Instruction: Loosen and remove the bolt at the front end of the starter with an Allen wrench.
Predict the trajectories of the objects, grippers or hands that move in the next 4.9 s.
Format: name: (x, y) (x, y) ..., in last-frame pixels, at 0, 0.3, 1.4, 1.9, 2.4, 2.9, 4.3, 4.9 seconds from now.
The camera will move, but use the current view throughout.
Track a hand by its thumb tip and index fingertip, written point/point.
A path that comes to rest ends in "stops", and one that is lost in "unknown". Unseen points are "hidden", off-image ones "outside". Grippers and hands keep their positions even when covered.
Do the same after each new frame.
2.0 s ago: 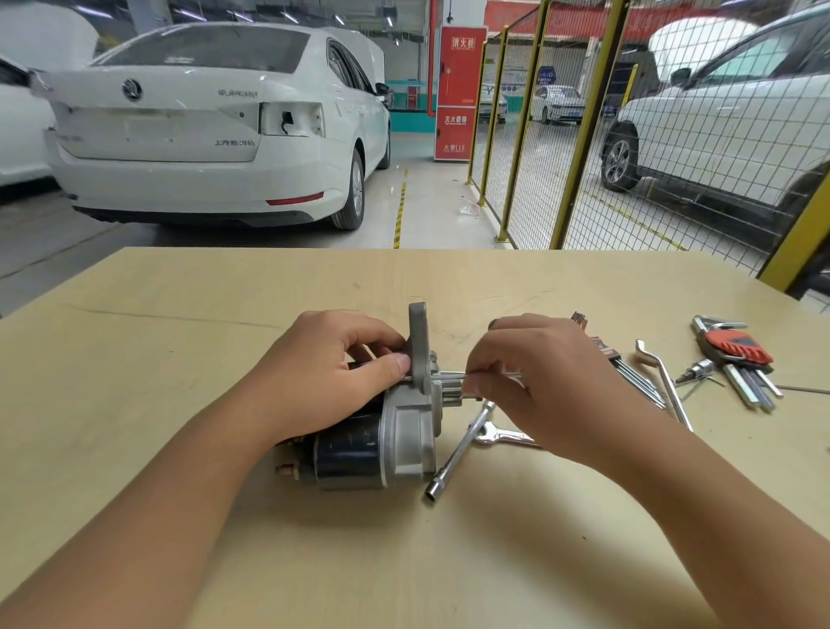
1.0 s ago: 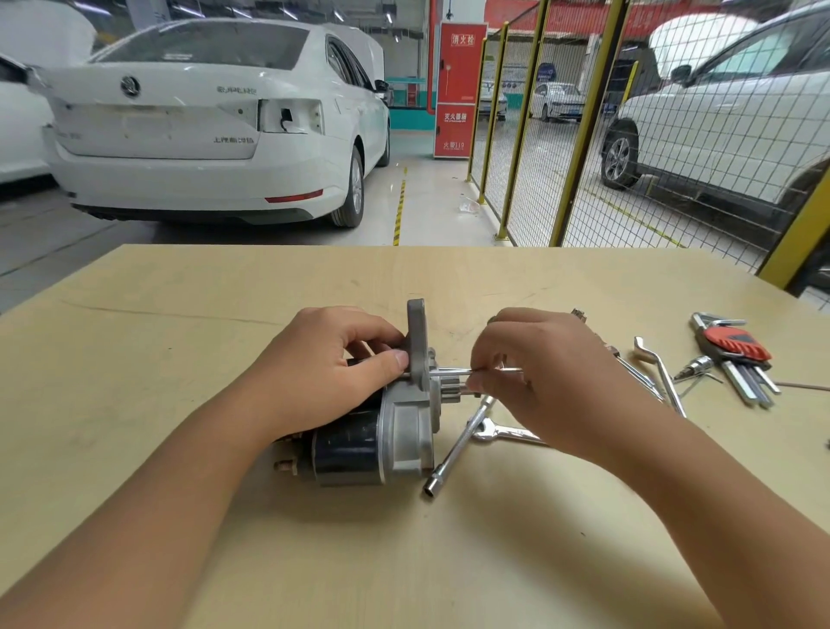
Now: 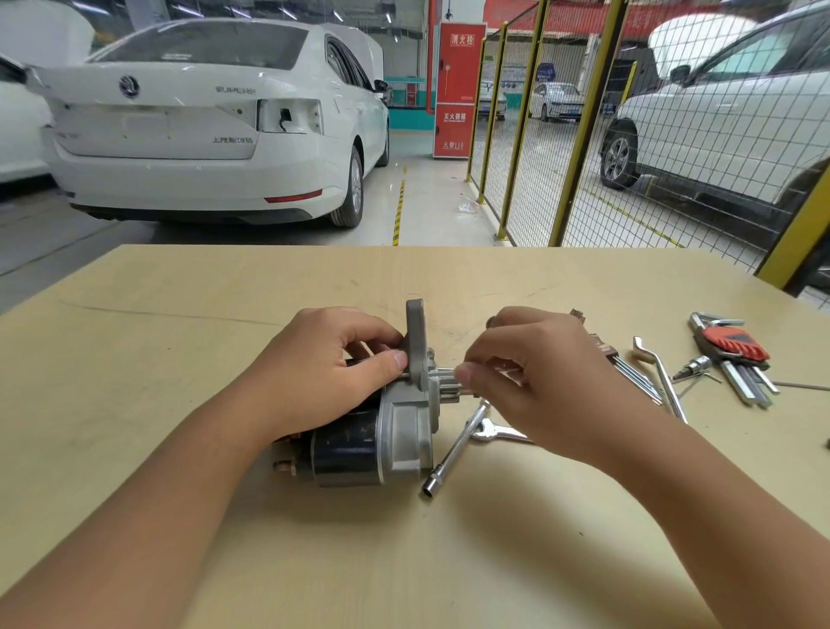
silver Allen wrench: (456, 372) (469, 372) (476, 370) (467, 372) (463, 372) (477, 374) (477, 372) (462, 372)
left hand: (398, 354)/(409, 350) (398, 355)/(409, 352) (398, 354)/(409, 354) (397, 355)/(410, 353) (398, 355)/(409, 353) (394, 349)/(407, 355) (371, 372)/(401, 350) (378, 374)/(404, 350)

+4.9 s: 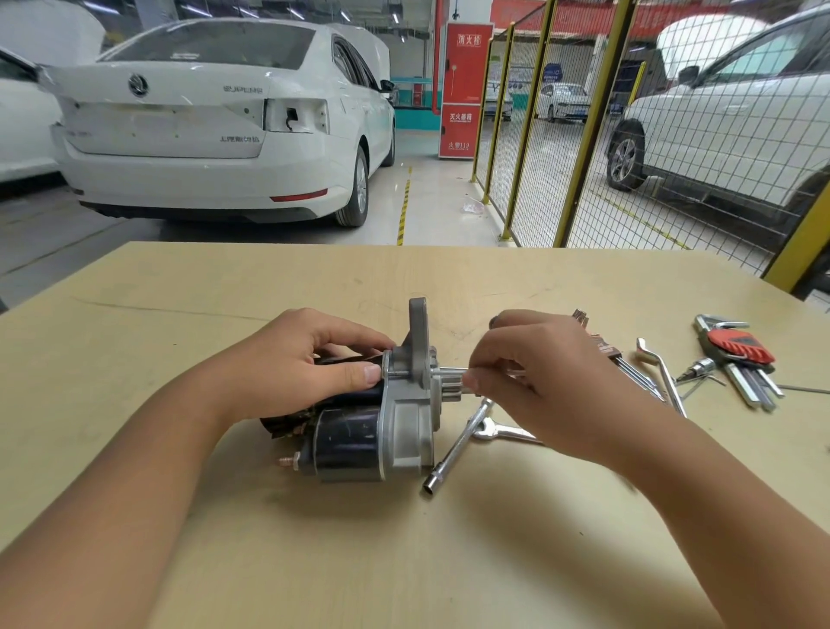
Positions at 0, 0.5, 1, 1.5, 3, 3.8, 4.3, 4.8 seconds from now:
silver Allen wrench: (464, 371) (468, 372) (481, 371) (469, 370) (476, 372) (480, 369) stops
right hand: (466, 374)/(475, 387) (468, 378)/(478, 382) (478, 378)/(488, 378) (476, 366)/(483, 382) (490, 369)/(489, 386) (482, 367)/(484, 379) (472, 375)/(479, 379) (474, 369)/(478, 373)

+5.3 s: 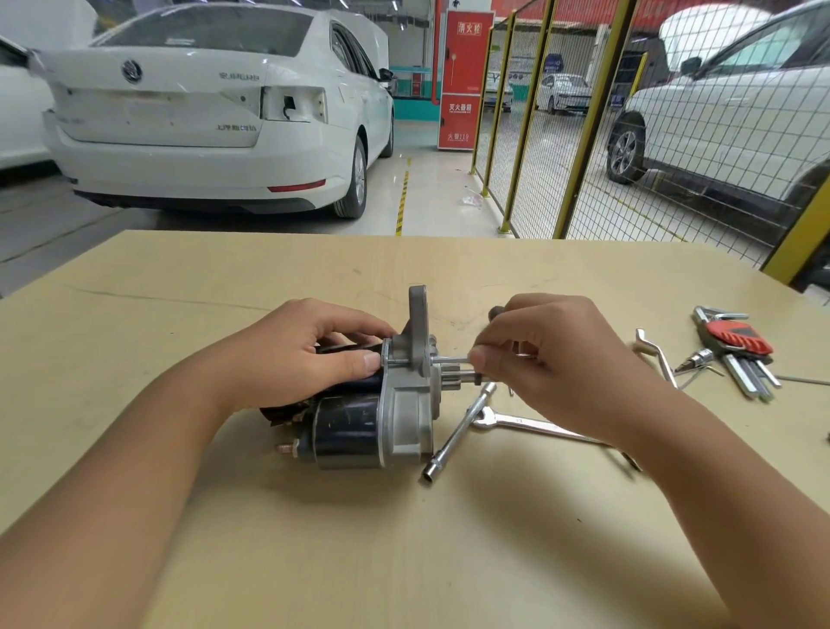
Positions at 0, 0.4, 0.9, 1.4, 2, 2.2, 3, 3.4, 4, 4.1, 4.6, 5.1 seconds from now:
left hand: (376, 359)/(405, 339) (393, 343)/(401, 340) (402, 359)/(402, 360) stops
right hand: (474, 356)/(476, 365) (481, 366)/(479, 369) (475, 359)/(476, 378) (467, 373)/(482, 368) (470, 363)/(477, 370) (468, 365)/(477, 369) (470, 360)/(470, 367) (475, 351)/(474, 365) (474, 363)/(478, 364) (477, 356)/(474, 368) (470, 367)/(476, 365) (471, 356)/(477, 370)

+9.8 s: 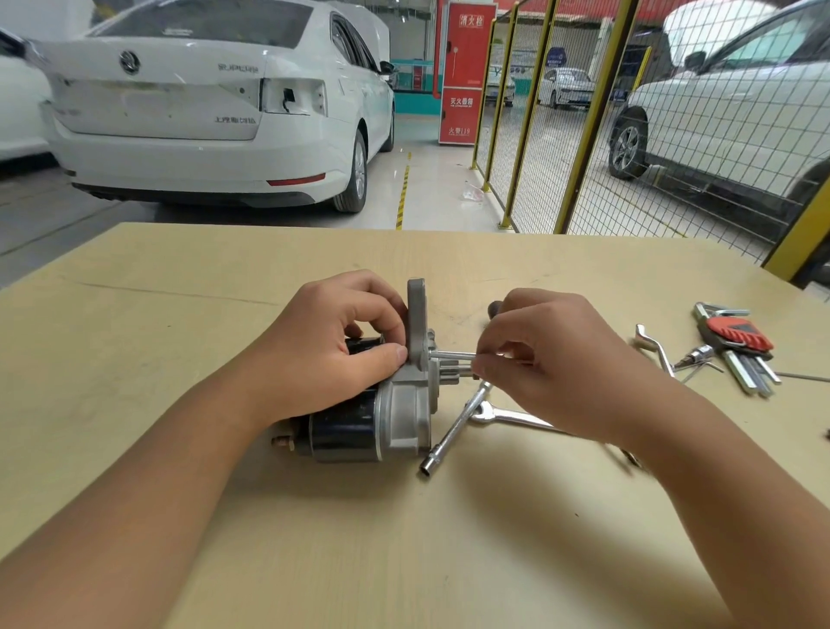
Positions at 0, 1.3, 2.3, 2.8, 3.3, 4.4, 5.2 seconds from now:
right hand: (476, 364)/(481, 371) (469, 364)/(477, 366) (466, 371)/(480, 366) (470, 345)/(477, 363) (470, 361)/(474, 369) (470, 359)/(471, 373) (477, 356)/(474, 367)

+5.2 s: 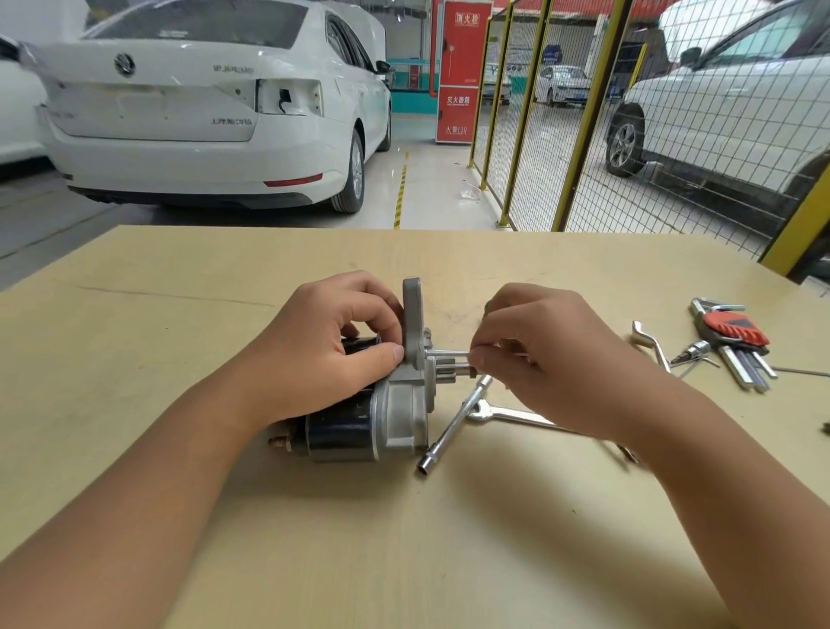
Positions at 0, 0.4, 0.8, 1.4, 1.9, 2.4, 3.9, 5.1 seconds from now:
right hand: (473, 355)/(470, 365) (465, 360)/(480, 355) (486, 339)/(486, 356) (475, 362)/(482, 365) (471, 353)/(478, 363) (466, 364)/(482, 368) (472, 357)/(474, 360) (474, 363)/(486, 359)

